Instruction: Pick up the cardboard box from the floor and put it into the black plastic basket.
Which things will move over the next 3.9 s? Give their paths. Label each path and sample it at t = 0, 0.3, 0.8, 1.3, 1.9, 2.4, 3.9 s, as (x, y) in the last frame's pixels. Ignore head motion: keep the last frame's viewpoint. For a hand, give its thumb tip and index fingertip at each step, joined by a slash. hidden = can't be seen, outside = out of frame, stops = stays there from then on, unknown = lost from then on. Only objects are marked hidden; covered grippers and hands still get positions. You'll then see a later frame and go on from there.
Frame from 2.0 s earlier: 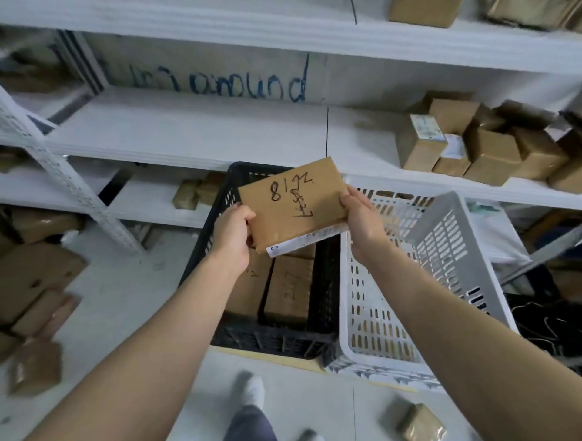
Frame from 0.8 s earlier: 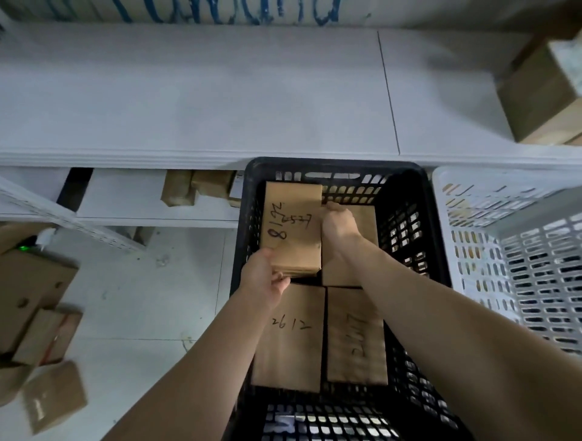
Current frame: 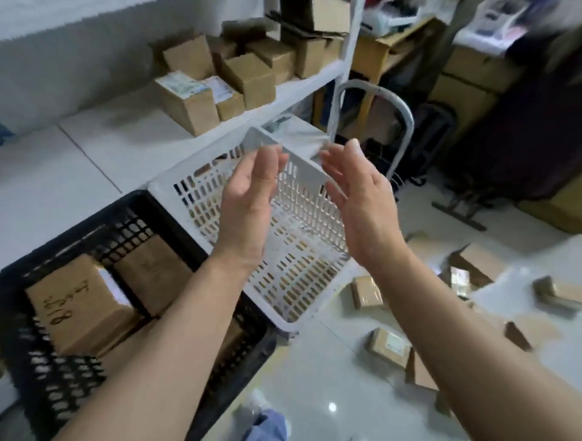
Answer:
plain cardboard box: (435, 311) (435, 311) (435, 311) (435, 311) (435, 311) (435, 311) outside
left hand: (277, 144)/(291, 148) outside outside outside (556, 254)/(552, 264) (459, 294)/(449, 291) outside
right hand: (345, 143)/(318, 158) outside outside outside (579, 303)/(557, 305) (463, 326)/(448, 333) outside

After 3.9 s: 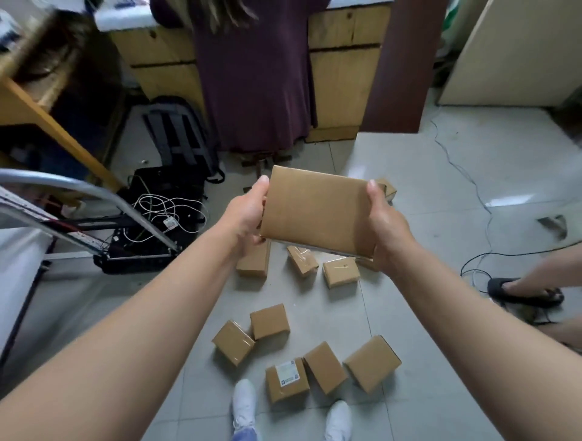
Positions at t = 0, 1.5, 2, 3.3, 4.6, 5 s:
plain cardboard box: (319, 212) hidden hidden outside outside outside

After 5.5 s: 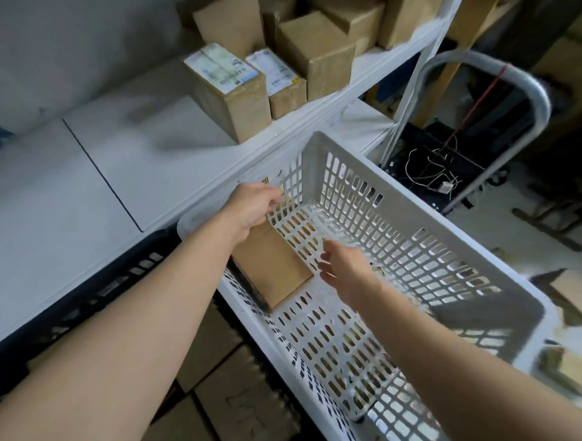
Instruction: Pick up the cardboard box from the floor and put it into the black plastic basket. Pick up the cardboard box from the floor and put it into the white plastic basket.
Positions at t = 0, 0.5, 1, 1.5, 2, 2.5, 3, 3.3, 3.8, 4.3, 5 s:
left hand: (278, 197)/(284, 192) outside outside outside outside outside outside outside outside outside outside
right hand: (324, 246)/(320, 254) outside unknown

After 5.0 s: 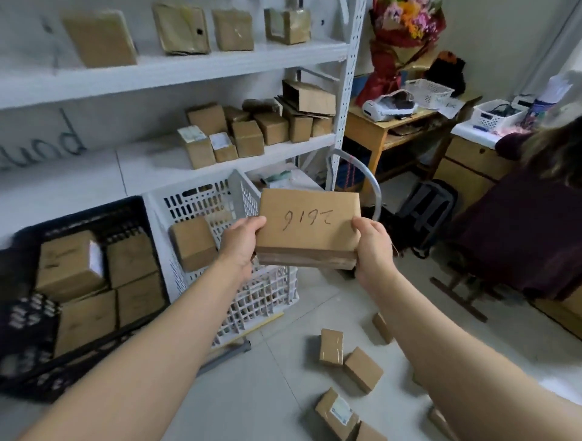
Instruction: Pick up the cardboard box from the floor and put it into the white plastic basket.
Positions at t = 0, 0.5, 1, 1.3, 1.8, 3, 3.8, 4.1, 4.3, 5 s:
cardboard box marked 2616: (307, 227) (128, 216) (67, 225) (90, 235) (103, 242) (34, 207) hidden hidden hidden hidden
left hand: (263, 220)/(268, 221) (88, 221)/(91, 219) (36, 239)/(43, 244) (70, 257)/(72, 260) (89, 261)/(93, 268) (120, 160)/(130, 170) (406, 298)/(423, 331) (459, 307)/(472, 337) (467, 263)/(479, 290) (423, 225)/(431, 237)
right hand: (352, 220)/(352, 221) (181, 200)/(184, 200) (102, 199)/(99, 195) (106, 210)/(108, 206) (116, 233)/(117, 216) (145, 166)/(151, 164) outside/(540, 437) outside outside (476, 232)/(467, 237)

